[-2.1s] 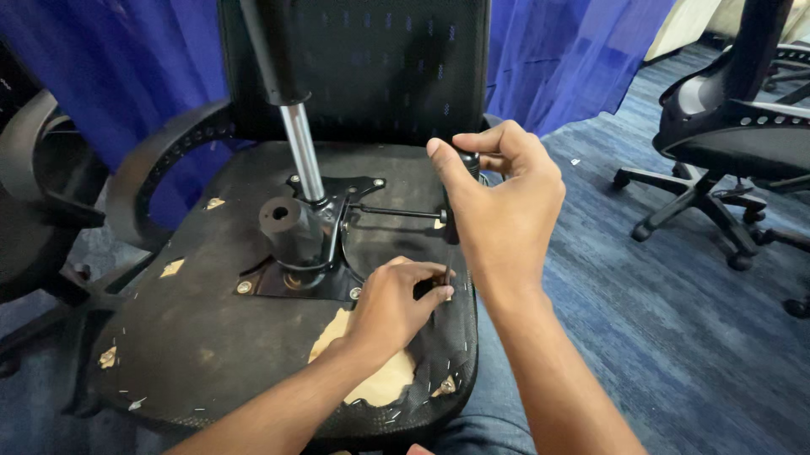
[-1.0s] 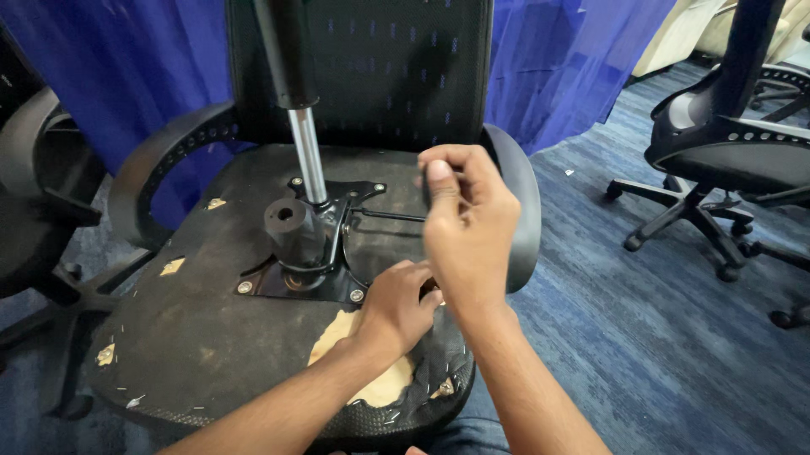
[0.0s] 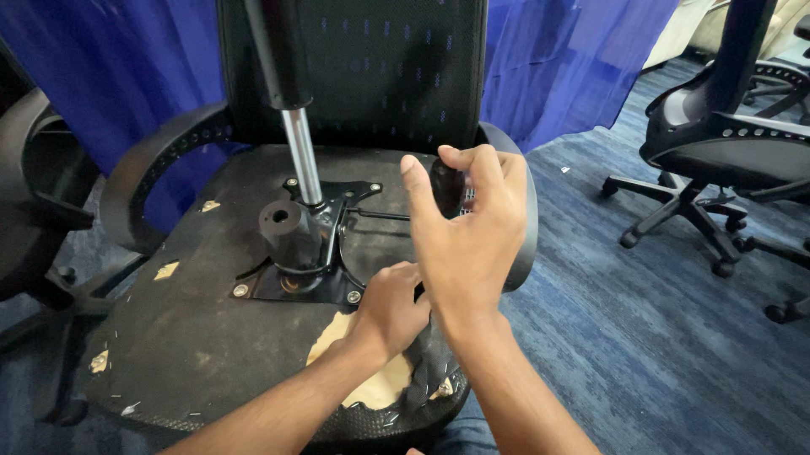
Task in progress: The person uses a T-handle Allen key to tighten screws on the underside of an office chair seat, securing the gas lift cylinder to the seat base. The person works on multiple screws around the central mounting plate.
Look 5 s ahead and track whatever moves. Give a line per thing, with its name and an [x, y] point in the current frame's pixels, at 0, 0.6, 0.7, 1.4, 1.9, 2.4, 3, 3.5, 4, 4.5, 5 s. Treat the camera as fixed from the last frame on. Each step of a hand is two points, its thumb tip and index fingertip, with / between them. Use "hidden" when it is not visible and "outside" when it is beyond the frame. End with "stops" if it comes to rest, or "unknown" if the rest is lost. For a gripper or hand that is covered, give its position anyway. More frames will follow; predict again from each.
black-handled screwdriver tool: [445, 205] [447, 205] [453, 203] [451, 203] [441, 200] [448, 200] [446, 203] [447, 201] [452, 202] [468, 202] [454, 204]
left hand: [441, 284]/[440, 274] [445, 293]/[442, 282] stops
right hand: [414, 164]/[446, 163] [425, 165]/[441, 165] [436, 161]/[449, 160] [427, 162]/[444, 164] [412, 164]/[428, 157] [422, 163]/[443, 157] [423, 163]/[431, 157] [431, 159]/[440, 146] [433, 156]/[442, 149] [444, 157]/[479, 176] [434, 157]/[450, 160]

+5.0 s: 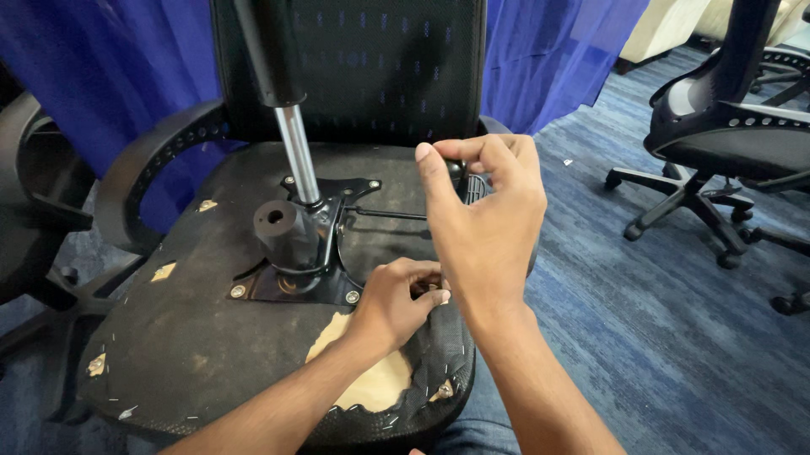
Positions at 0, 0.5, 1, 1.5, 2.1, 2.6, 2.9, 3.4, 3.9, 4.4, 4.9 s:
left hand: [446, 295]/[448, 268] [448, 293]/[444, 279] [450, 295]/[441, 275] [449, 296]/[439, 275] [449, 297]/[441, 275] [449, 295]/[440, 271] [446, 296]/[438, 283] [444, 295]/[442, 273] stops
right hand: [432, 152]/[448, 155] [426, 153]/[443, 150] [436, 151]/[451, 155] [442, 149]/[453, 149] [453, 147]/[456, 137] [450, 150]/[458, 135] [440, 152]/[453, 155] [439, 147]/[450, 147] [432, 151]/[442, 150] [463, 149]/[450, 143] [452, 149]/[459, 146]

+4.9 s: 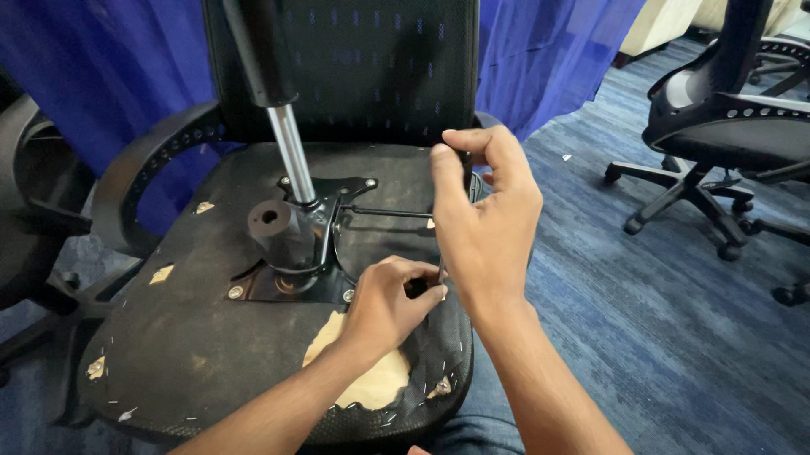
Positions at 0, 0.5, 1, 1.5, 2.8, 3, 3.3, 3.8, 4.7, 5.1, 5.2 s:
black-handled screwdriver tool: [456, 197] [451, 199] [455, 195] [462, 188] [464, 183] [465, 184] [464, 185] [467, 184] [463, 184] stops
left hand: [443, 291]/[438, 273] [441, 291]/[439, 273] [444, 282]/[447, 263] [449, 274]/[452, 258] [450, 277]/[449, 262] [451, 275]/[448, 258] [450, 275]/[448, 257] [448, 275]/[448, 260] [450, 275]/[445, 267] [452, 274]/[452, 263] [453, 271]/[451, 261]
right hand: [442, 144]/[450, 140] [449, 152]/[451, 141] [447, 147]/[449, 134] [450, 143]/[457, 129] [459, 135]/[461, 122] [442, 149]/[463, 142] [448, 140]/[457, 132] [450, 138]/[464, 131] [441, 142]/[456, 136] [438, 139]/[460, 134] [433, 140]/[459, 136]

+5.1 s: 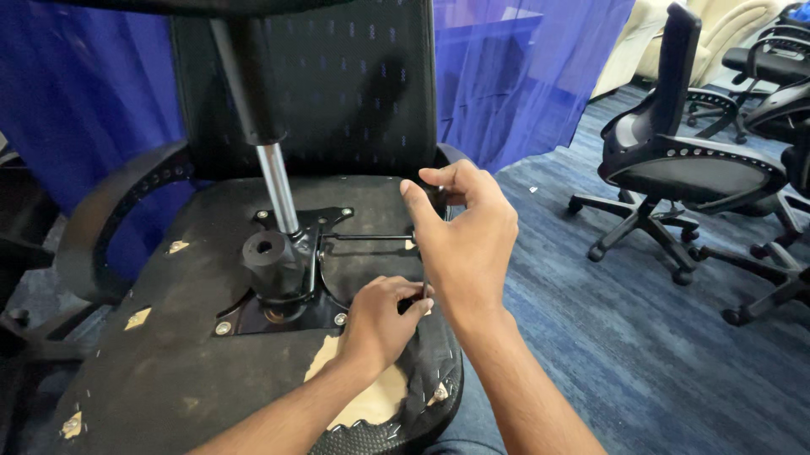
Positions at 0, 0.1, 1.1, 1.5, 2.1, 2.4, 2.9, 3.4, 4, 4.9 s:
right hand: [410, 184]/[429, 179] [406, 185]/[428, 181] [420, 176]/[441, 175] [426, 180]/[430, 169] [422, 177]/[431, 171] [433, 179]/[441, 172] [433, 183]/[445, 171] [424, 183]/[445, 187] [428, 177]/[441, 176] [406, 191]/[430, 184]

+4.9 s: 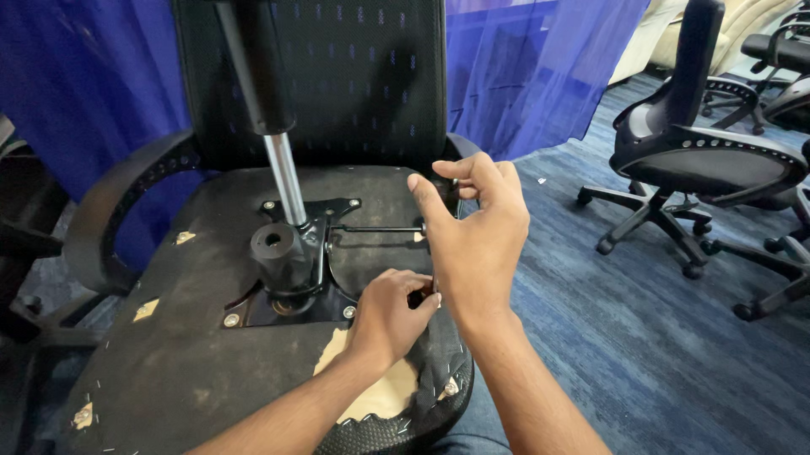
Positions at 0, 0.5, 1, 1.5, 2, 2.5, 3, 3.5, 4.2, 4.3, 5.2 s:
left hand: [435, 298]/[431, 286] [435, 297]/[432, 283] [435, 301]/[435, 287] [434, 300]/[436, 285] [438, 299]/[432, 291] [440, 300]/[432, 289] [437, 300]/[434, 288] [434, 299]/[435, 289] [434, 301]/[434, 287] [433, 301]/[433, 287] [427, 313]/[425, 286]
right hand: [416, 182]/[441, 174] [432, 173]/[449, 170] [437, 176]/[456, 179] [436, 170]/[460, 178] [448, 175]/[447, 165] [447, 173]/[452, 149] [430, 187]/[442, 166] [428, 178]/[447, 175] [434, 182]/[468, 181] [427, 178]/[458, 177] [429, 185]/[453, 168]

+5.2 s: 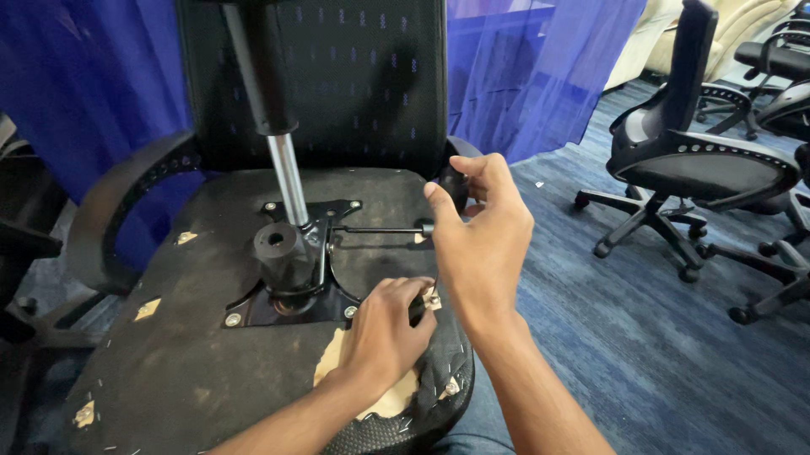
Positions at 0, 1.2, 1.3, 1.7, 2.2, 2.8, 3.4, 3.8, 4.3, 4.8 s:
black-handled screwdriver tool: [448, 209] [341, 224] [340, 223] [341, 223] [331, 223] stops
left hand: [428, 310]/[427, 284] [352, 310]/[348, 288] [354, 318]/[346, 296] [355, 320]/[339, 269] [352, 304]/[349, 295] [352, 306]/[346, 298] [355, 307]/[347, 299] [352, 306]/[346, 297] stops
right hand: [432, 183]/[456, 166] [314, 208]/[340, 182] [310, 209]/[339, 182] [308, 206]/[340, 180] [298, 206]/[327, 180] [307, 190]/[315, 168] [321, 198]/[319, 187] [317, 194]/[313, 181] [309, 189]/[318, 176] [308, 198]/[322, 178]

